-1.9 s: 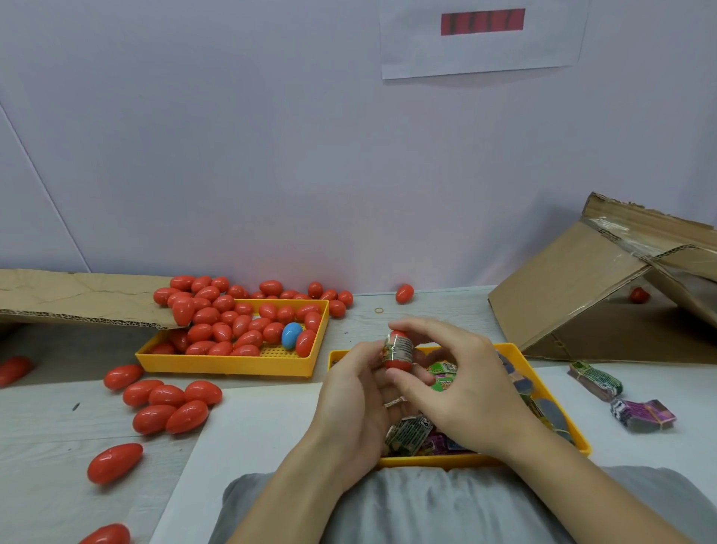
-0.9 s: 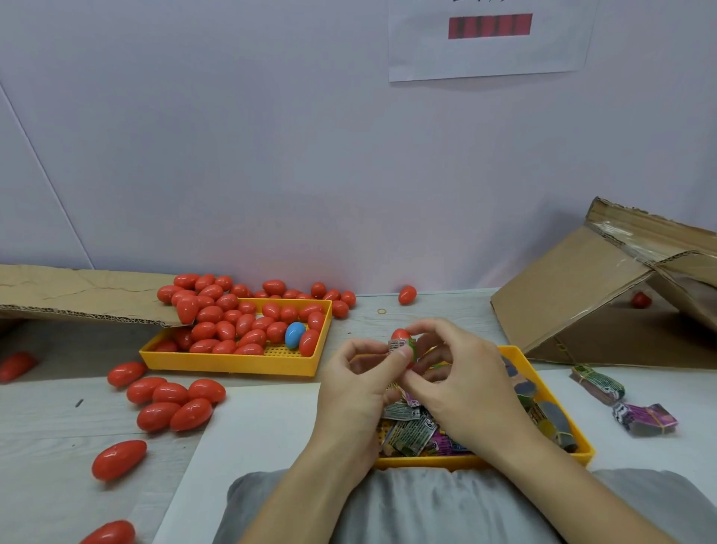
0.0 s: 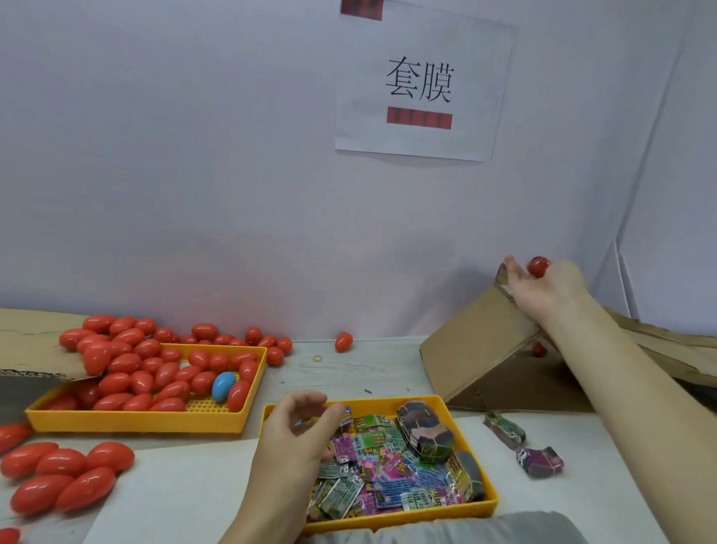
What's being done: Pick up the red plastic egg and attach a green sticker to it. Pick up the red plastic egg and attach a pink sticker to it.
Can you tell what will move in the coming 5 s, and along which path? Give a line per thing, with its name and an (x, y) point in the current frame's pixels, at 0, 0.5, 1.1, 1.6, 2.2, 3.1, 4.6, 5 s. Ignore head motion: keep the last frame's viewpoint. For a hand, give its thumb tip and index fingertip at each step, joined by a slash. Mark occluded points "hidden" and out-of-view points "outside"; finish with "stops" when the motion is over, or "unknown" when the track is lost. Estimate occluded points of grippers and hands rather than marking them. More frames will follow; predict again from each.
red plastic egg: (344, 341) (344, 341) (333, 343) (324, 361) (333, 408) (332, 402) (300, 407) (280, 399)
left hand: (339, 403)/(329, 399) (333, 394)/(343, 401) (323, 401)/(335, 402) (325, 395)/(326, 400) (328, 389)/(346, 383) (320, 398)/(342, 383) (306, 401)/(317, 387) (296, 390)/(283, 382)
right hand: (533, 267)/(524, 253) (369, 345)/(357, 343) (340, 349)/(340, 351) (333, 340)/(310, 360) (339, 404)/(313, 399) (329, 423)/(331, 381) (350, 397)/(346, 379) (337, 445)/(336, 433)

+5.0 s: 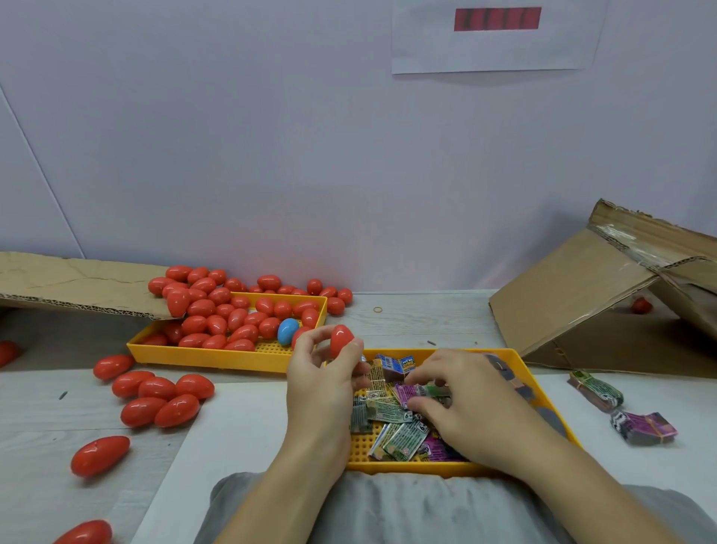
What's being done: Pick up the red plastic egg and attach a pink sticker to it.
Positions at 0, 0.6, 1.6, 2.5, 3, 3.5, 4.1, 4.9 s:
red plastic egg: (342, 342) (351, 350) (358, 369) (367, 373) (364, 372) (354, 370) (361, 370) (374, 375)
pink sticker sleeve: (407, 394) (413, 377) (421, 363) (416, 367) (412, 369) stops
blue sticker sleeve: (391, 365) (391, 365) (394, 351) (404, 397) stops
left hand: (357, 335)/(344, 326) (368, 352)/(362, 341) (407, 361)/(401, 381) (402, 351)/(413, 355) (404, 356)/(409, 368) (393, 353)/(399, 362) (393, 350)/(399, 355) (401, 346)/(408, 366)
right hand: (401, 391)/(400, 381) (414, 368)/(403, 375) (424, 342)/(423, 349) (417, 348)/(414, 354) (413, 349)/(413, 361) (416, 369)/(416, 385) (408, 374)/(410, 389) (408, 350)/(431, 393)

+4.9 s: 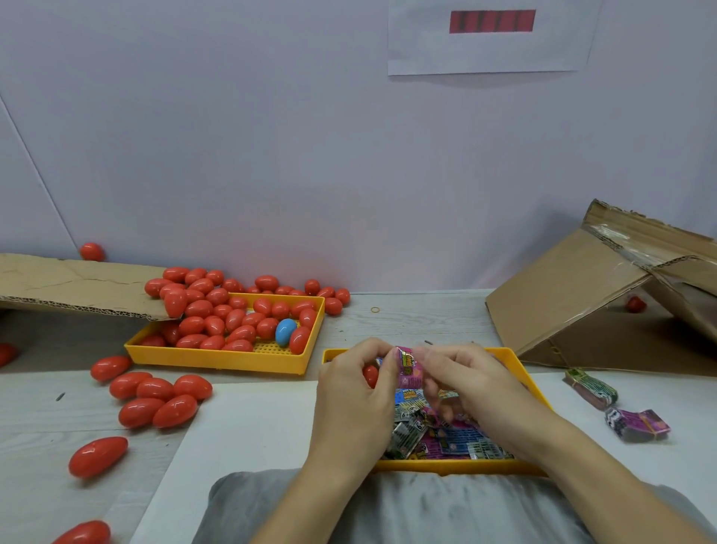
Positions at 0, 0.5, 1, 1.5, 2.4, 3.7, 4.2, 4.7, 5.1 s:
red plastic egg: (371, 375) (369, 374) (369, 364) (392, 354) (397, 359) (398, 359) (398, 360) (397, 361) (391, 359)
pink sticker sleeve: (407, 366) (406, 360) (432, 336) (417, 341) (414, 353) (416, 353) (415, 355) (413, 355) (407, 349)
left hand: (397, 345)/(405, 366) (398, 344)/(407, 363) (378, 353)/(378, 345) (406, 354)/(394, 339) (421, 374)/(400, 344) (420, 372)/(395, 341) (423, 372)/(396, 342) (423, 372)/(396, 343) (413, 365)/(409, 340)
right hand: (405, 349)/(428, 392) (414, 349)/(403, 361) (437, 326)/(429, 344) (420, 338)/(416, 346) (416, 339)/(412, 345) (425, 341)/(409, 343) (421, 340)/(402, 346) (418, 341)/(401, 347) (411, 345)/(404, 343)

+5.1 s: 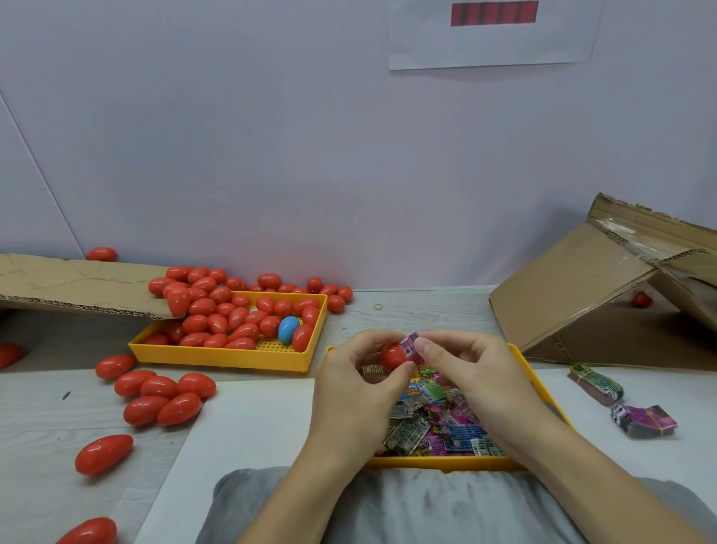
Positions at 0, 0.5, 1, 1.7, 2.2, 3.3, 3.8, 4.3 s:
pink sticker sleeve: (410, 345) (399, 331) (397, 340) (400, 341) (399, 340) (401, 344) stops
left hand: (416, 361)/(412, 336) (403, 345)/(401, 328) (405, 352)/(399, 342) (407, 349)/(405, 335) (409, 347)/(404, 333) (408, 338)/(415, 339) (396, 333)/(425, 355) (396, 332)/(426, 349)
right hand: (414, 342)/(407, 339) (390, 366)/(395, 335) (386, 376)/(396, 341) (387, 374)/(391, 334) (389, 374)/(392, 334) (393, 372)/(390, 328) (392, 371)/(381, 336) (391, 373)/(377, 335)

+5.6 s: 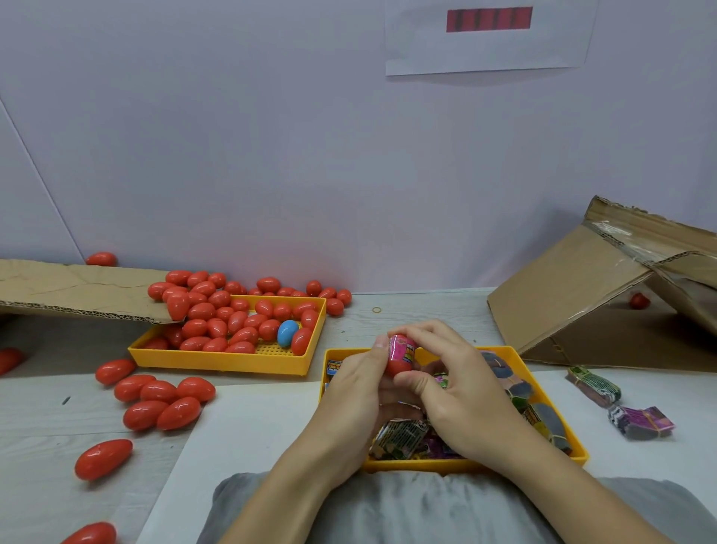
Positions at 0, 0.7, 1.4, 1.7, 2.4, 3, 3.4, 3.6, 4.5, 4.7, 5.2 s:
left hand: (385, 333)/(424, 362) (380, 336)/(417, 360) (402, 340)/(409, 347) (391, 351)/(424, 360) (401, 343)/(426, 363) (398, 336)/(419, 356) (404, 346)/(391, 349) (396, 341)/(395, 352) (383, 343)/(406, 359) (362, 328)/(389, 367) (349, 346)/(371, 356)
right hand: (396, 369)/(380, 336) (384, 369)/(387, 324) (391, 372)/(387, 326) (384, 377)/(385, 330) (386, 372)/(389, 328) (389, 371)/(390, 324) (383, 369)/(383, 334) (394, 351)/(390, 347) (434, 325)/(416, 324) (382, 316)/(368, 318) (331, 310)/(321, 302)

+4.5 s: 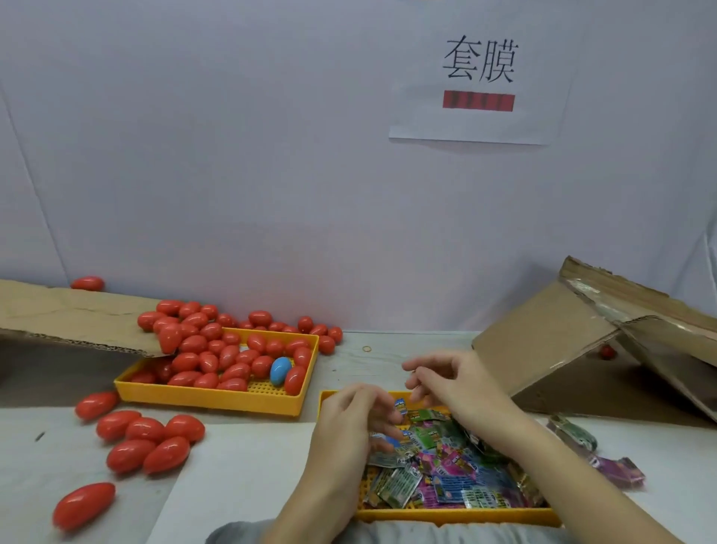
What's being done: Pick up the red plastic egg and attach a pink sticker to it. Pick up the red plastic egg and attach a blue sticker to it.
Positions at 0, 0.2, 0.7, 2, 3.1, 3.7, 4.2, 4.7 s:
red plastic egg: (326, 344) (326, 344) (318, 345) (373, 390) (374, 390) (370, 388) (366, 401) (363, 409)
left hand: (372, 389)/(394, 407) (353, 375)/(379, 415) (339, 391)/(361, 403) (362, 375)/(373, 372) (364, 382)/(377, 369) (354, 381)/(379, 378) (360, 389)/(394, 385) (361, 396)/(394, 399)
right hand: (419, 372)/(403, 371) (369, 360)/(356, 362) (316, 350)/(306, 341) (358, 399)/(372, 376) (364, 406)/(364, 371) (353, 408)/(363, 367) (343, 429)/(356, 375) (338, 437)/(349, 384)

